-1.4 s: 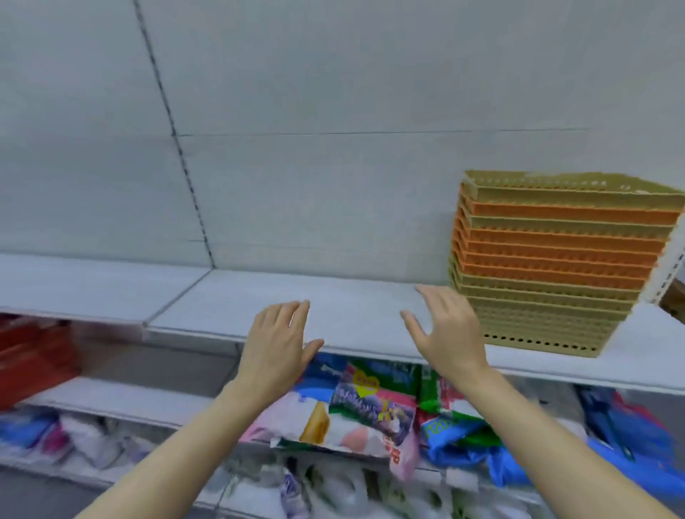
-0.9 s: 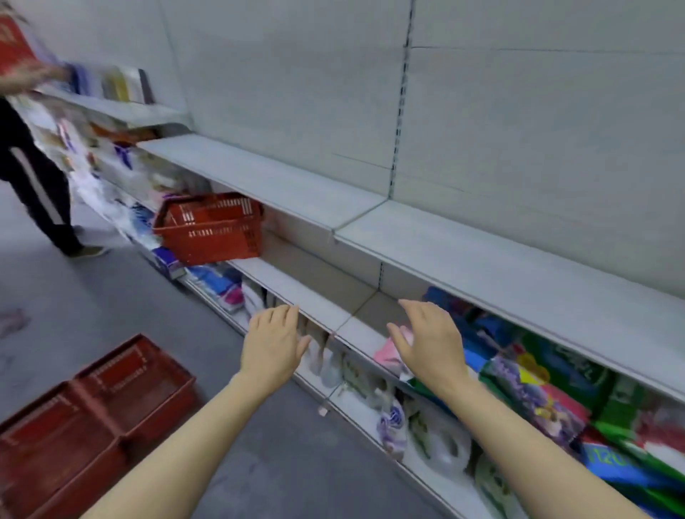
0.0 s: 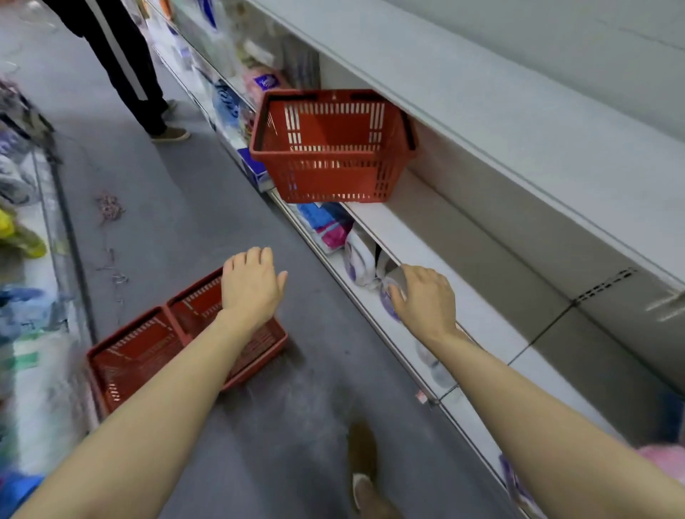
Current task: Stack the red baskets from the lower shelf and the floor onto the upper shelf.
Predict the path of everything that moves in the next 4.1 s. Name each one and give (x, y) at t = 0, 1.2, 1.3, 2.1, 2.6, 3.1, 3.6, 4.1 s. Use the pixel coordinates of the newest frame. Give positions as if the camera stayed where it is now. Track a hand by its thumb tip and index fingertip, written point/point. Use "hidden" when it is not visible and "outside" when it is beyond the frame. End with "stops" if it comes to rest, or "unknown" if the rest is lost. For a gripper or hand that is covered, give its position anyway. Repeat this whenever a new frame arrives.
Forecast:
red shopping basket: (334, 144) (319, 145) (308, 151) (479, 404) hidden hidden hidden hidden
left hand: (281, 277)/(264, 262) (246, 159)/(250, 135) (232, 166)/(238, 141) unknown
right hand: (399, 294)/(407, 284) (393, 171)/(402, 165) (388, 183)/(397, 175) outside unknown

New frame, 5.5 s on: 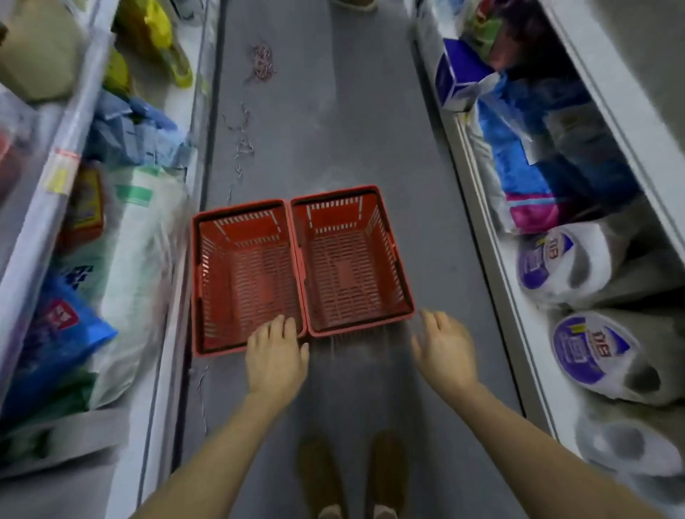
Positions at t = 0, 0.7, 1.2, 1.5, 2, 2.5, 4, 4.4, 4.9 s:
red shopping basket: (349, 260) (349, 262) (380, 289) (380, 290) (410, 249) (470, 133) hidden hidden hidden
left hand: (301, 368)/(288, 338) (317, 316)/(294, 289) (341, 315)/(323, 290) (342, 318)/(335, 311) (373, 294)/(367, 283) (274, 22)/(248, 1) unknown
right hand: (418, 341)/(425, 320) (408, 312)/(406, 299) (444, 337)/(445, 328) (423, 341)/(433, 338) (451, 309)/(476, 291) (612, 253)/(667, 205) unknown

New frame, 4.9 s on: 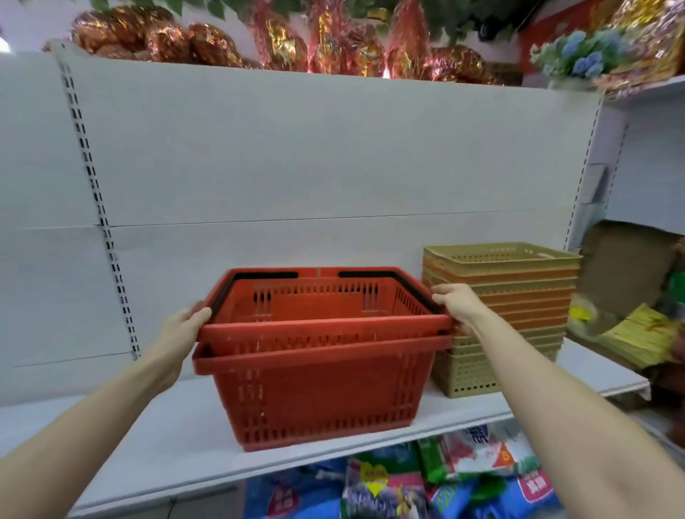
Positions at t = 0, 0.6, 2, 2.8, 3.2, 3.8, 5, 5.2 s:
red shopping basket: (324, 312) (330, 350) stops
left hand: (208, 308)/(212, 302) (175, 359)/(136, 325) unknown
right hand: (436, 302)/(433, 294) (352, 306)/(365, 286) unknown

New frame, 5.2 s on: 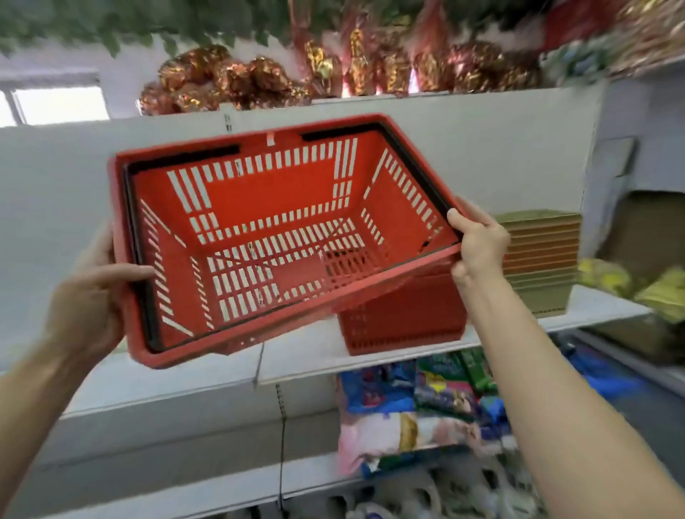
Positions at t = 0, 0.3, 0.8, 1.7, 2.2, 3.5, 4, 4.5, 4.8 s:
red shopping basket: (405, 323) (405, 323) (405, 323) (405, 323) (405, 323) (405, 323) (405, 323) (394, 323) (415, 309)
red shopping basket: (412, 287) (412, 287) (412, 287) (412, 287) (412, 287) (412, 287) (412, 287) (394, 285) (415, 276)
red shopping basket: (289, 235) (392, 178) (407, 211) (401, 256) (402, 255) (403, 251) (403, 251) (383, 259) (404, 251)
left hand: (151, 271)/(164, 229) (287, 182)/(294, 148) (328, 192)/(335, 182) (335, 260)/(322, 257) (338, 253)/(320, 259) (479, 269)/(456, 254) (374, 247)/(334, 261) (337, 260)/(310, 276) (382, 263)/(330, 261)
right hand: (442, 216)/(449, 200) (518, 173)/(523, 161) (501, 194)/(502, 182) (486, 242)/(477, 247) (483, 239)/(474, 245) (529, 247)/(543, 217) (574, 223)/(590, 218) (562, 225)/(565, 225) (566, 212)/(564, 225)

